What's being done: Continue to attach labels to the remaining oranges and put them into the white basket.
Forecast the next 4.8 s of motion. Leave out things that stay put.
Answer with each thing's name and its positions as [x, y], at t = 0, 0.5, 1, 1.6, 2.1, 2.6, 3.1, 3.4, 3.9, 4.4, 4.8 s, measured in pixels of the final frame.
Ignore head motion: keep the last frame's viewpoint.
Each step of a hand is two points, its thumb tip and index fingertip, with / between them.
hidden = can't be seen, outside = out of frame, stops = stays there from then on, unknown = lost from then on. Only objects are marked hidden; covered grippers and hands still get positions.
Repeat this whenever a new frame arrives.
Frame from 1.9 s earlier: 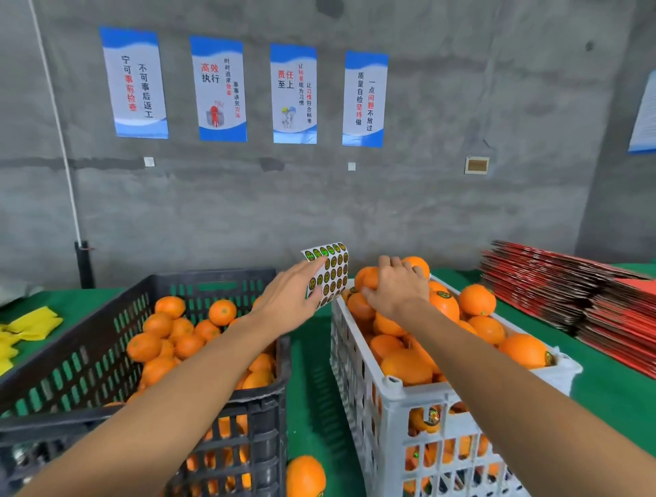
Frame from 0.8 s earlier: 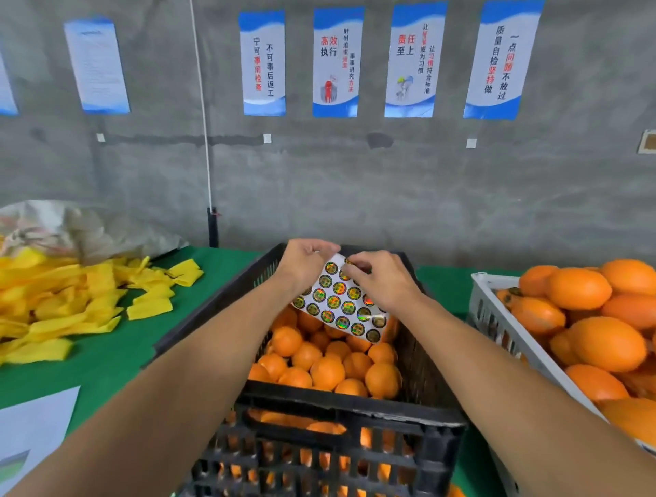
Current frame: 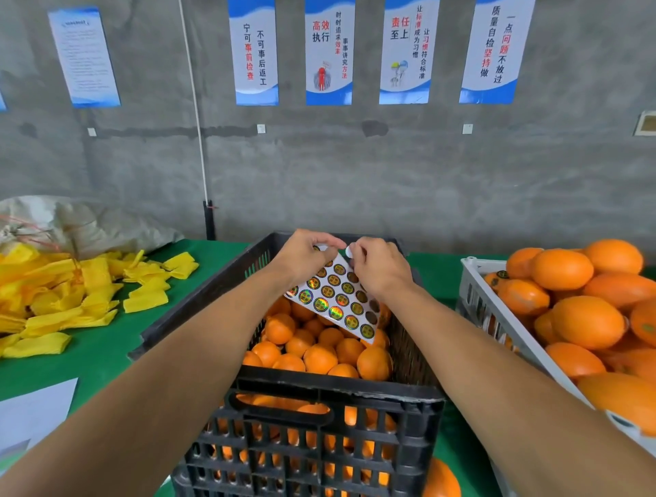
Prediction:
sheet of round stickers: [336, 296] [314, 311] [322, 307] [321, 303] [307, 310] [307, 316] [368, 224] [500, 204] [623, 229] [491, 252] [336, 288]
orange: [374, 364] [374, 364] [374, 364] [374, 368] [363, 344] [343, 284] [382, 246] [572, 223] outside outside hidden
round sticker: [350, 251] [330, 262] [339, 267] [336, 266] [327, 269] [334, 276] hidden hidden hidden hidden hidden
left hand: [335, 249]/[346, 246] [325, 259]/[326, 266] [332, 265]/[336, 270] [330, 260]/[333, 263] [320, 263]/[321, 267] [326, 276]/[333, 285] [357, 250]/[378, 222] [460, 244]/[502, 199] [568, 272]/[624, 221] [468, 243]/[492, 209] [321, 269]/[329, 247]
right hand: [354, 244]/[353, 261] [337, 264]/[343, 290] [361, 360]/[358, 330] [366, 368]/[353, 342] [346, 353]/[353, 321] [333, 307]/[348, 266] [367, 255]/[378, 228] [538, 237]/[533, 201] outside [534, 250]/[512, 216] [361, 280]/[356, 258]

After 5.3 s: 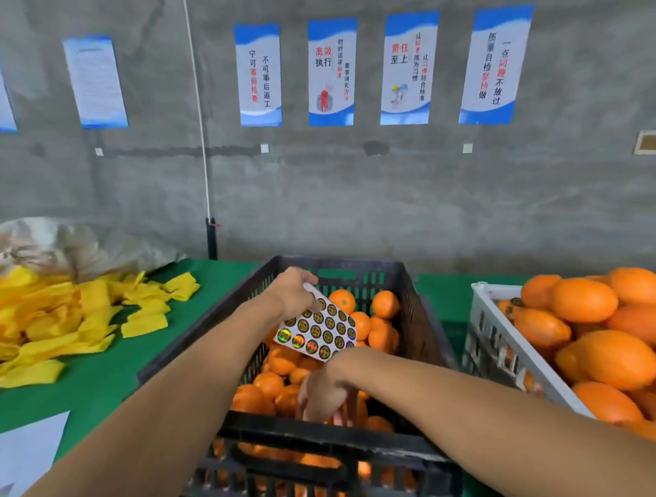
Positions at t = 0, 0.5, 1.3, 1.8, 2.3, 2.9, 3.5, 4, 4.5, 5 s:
sheet of round stickers: [317, 327] [338, 316] [323, 330] [317, 324] [318, 331] [320, 321] [314, 313] [314, 323] [315, 327] [321, 319]
left hand: [321, 308]/[315, 280] [333, 302]/[332, 280] [329, 310]/[330, 293] [325, 304]/[327, 293] [329, 297]/[324, 293] [328, 296]/[327, 287] [322, 287]/[326, 282] [334, 284]/[336, 284] [337, 286]/[338, 290] [338, 281]/[338, 287]
right hand: [307, 429]/[310, 422] [325, 407]/[331, 408] [324, 316]/[355, 300] [323, 315]/[355, 300] [323, 316]/[351, 299] [324, 313]/[352, 302] [321, 311]/[347, 279] [319, 311]/[330, 281] [319, 315]/[328, 296] [318, 309]/[333, 287]

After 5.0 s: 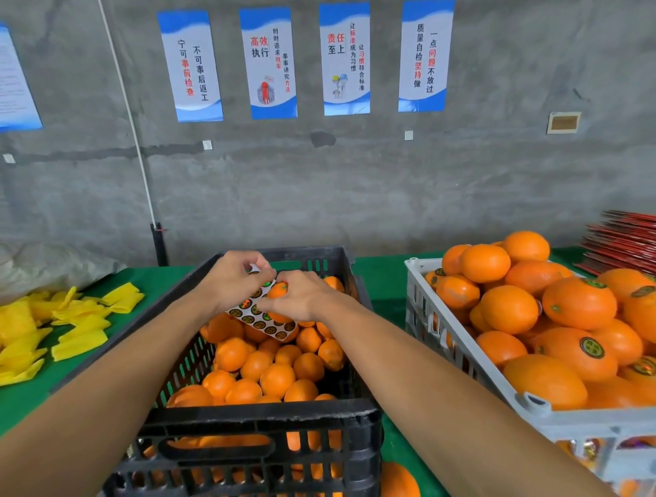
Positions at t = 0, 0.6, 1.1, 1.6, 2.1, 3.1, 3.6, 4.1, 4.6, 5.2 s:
sheet of round stickers: [261, 310] [258, 317] [260, 322] [273, 307] [293, 374] [293, 374] [291, 375] [304, 281] [506, 252] [440, 249]
orange: [281, 302] [284, 307] [286, 310] [297, 288] [292, 280] [297, 263] [295, 272] [335, 230] [608, 230] [619, 276]
round sticker: hidden hidden hidden [253, 260] [282, 268] [289, 256] [284, 270] hidden hidden hidden
left hand: [274, 271]/[274, 277] [268, 283]/[276, 275] [272, 290]/[276, 290] [251, 250]/[261, 266] [284, 263]/[288, 264] [271, 250]/[290, 262] [280, 326]/[252, 350] [296, 259]/[306, 248] [484, 237]/[499, 194] [410, 229]/[393, 189]
right hand: [256, 301]/[273, 278] [258, 301]/[281, 283] [262, 303]/[284, 285] [283, 269]/[312, 267] [303, 252]/[308, 264] [289, 237]/[305, 249] [286, 252]/[312, 252] [316, 239]/[331, 207] [570, 247]/[615, 215] [508, 224]/[514, 225]

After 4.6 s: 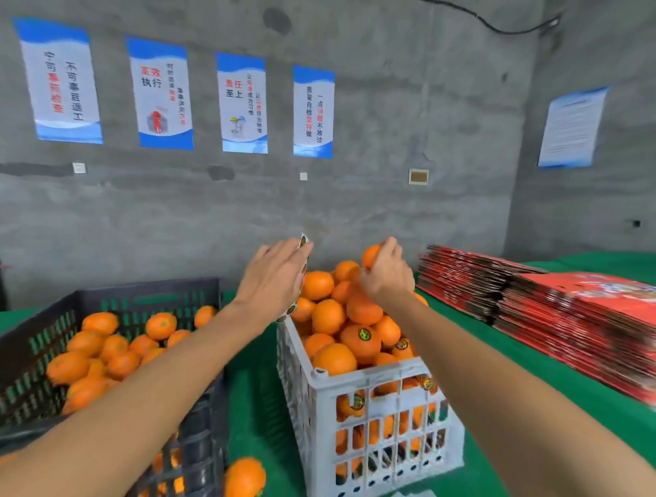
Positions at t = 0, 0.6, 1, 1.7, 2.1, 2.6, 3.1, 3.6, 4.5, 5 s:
sheet of round stickers: [298, 275] [264, 275] [135, 302] [120, 339] [119, 341] [128, 339] [124, 329] [122, 331] [141, 367] [137, 359]
orange: [376, 259] [387, 290] stops
round sticker: hidden hidden hidden hidden hidden hidden hidden hidden [115, 334] [133, 343]
left hand: [299, 265]/[308, 237] [255, 261]/[244, 230] [141, 286]/[144, 259] [123, 317]/[126, 296] [124, 323]/[132, 296] [124, 326]/[124, 303] [117, 302]/[122, 305] [99, 314]/[110, 290] [114, 332]/[113, 335] [122, 343]/[134, 343]
right hand: [361, 271]/[384, 250] [323, 256]/[333, 257] [158, 293]/[160, 277] [137, 319]/[136, 309] [129, 323]/[133, 312] [133, 315]/[134, 307] [137, 301]/[141, 296] [133, 302]/[133, 304] [155, 358]/[154, 360] [151, 429]/[167, 413]

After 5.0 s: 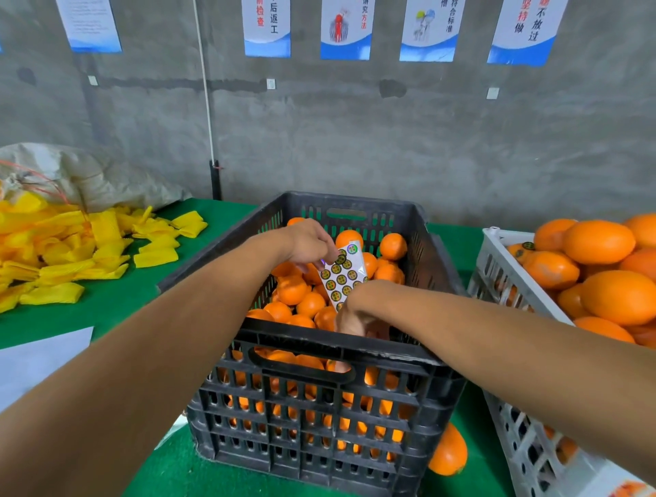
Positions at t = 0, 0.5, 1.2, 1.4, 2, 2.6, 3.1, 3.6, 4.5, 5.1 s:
sheet of round stickers: [342, 275] [347, 288] [350, 287] [350, 287] [347, 289] [366, 281] [366, 281] [366, 281] [366, 281] [350, 284]
orange: hidden [353, 262] [345, 233] [345, 232] [349, 227] [372, 208] [577, 205] outside outside outside
round sticker: [339, 257] [329, 233] [339, 229] [344, 225] [360, 212] [379, 197] [642, 200] hidden hidden hidden
left hand: [331, 255]/[340, 258] [325, 228]/[325, 231] [343, 233]/[338, 235] [343, 232]/[336, 237] [359, 210]/[350, 226] [374, 197]/[375, 204] [623, 224]/[611, 187] [641, 234]/[601, 208] [392, 234]/[385, 222] [356, 260]/[342, 241]
right hand: [351, 349]/[365, 339] [339, 255]/[357, 255] [354, 214]/[360, 224] [352, 213]/[359, 221] [366, 201]/[355, 214] [358, 209]/[382, 183] [609, 226]/[640, 196] outside [403, 238]/[412, 211] [368, 248]/[371, 228]

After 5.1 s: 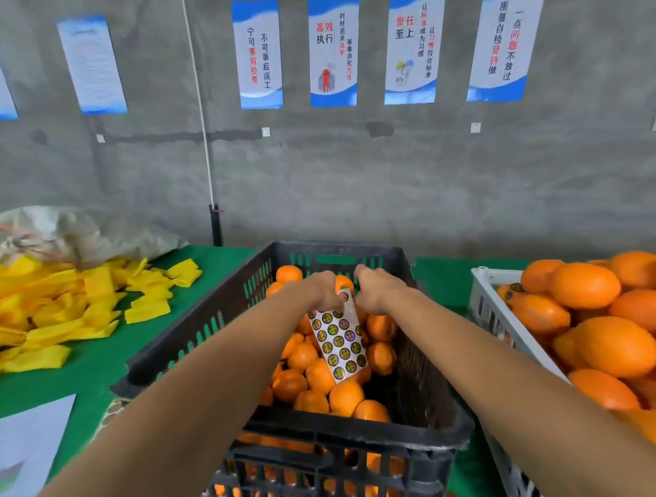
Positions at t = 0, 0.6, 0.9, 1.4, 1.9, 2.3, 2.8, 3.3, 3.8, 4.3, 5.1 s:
sheet of round stickers: [337, 337] [319, 322] [307, 341] [318, 336] [345, 318] [327, 307] [331, 319] [317, 314] [338, 326] [276, 321] [283, 323]
round sticker: hidden [321, 278] [314, 295] [323, 289] hidden hidden hidden hidden hidden [304, 256] [315, 274]
left hand: [345, 309]/[330, 289] [314, 282]/[313, 294] [305, 293]/[300, 307] [335, 299]/[338, 284] [342, 276]/[345, 274] [336, 266]/[340, 269] [333, 264]/[334, 267] [336, 271]/[339, 272] [328, 272]/[335, 274] [299, 249]/[296, 262] [312, 263]/[306, 277]
right hand: [355, 297]/[357, 275] [334, 292]/[321, 273] [339, 296]/[338, 304] [349, 285]/[342, 287] [362, 271]/[357, 271] [360, 264]/[349, 268] [363, 273]/[352, 280] [360, 268]/[350, 276] [360, 262]/[345, 270] [360, 283]/[352, 282] [344, 301]/[321, 285]

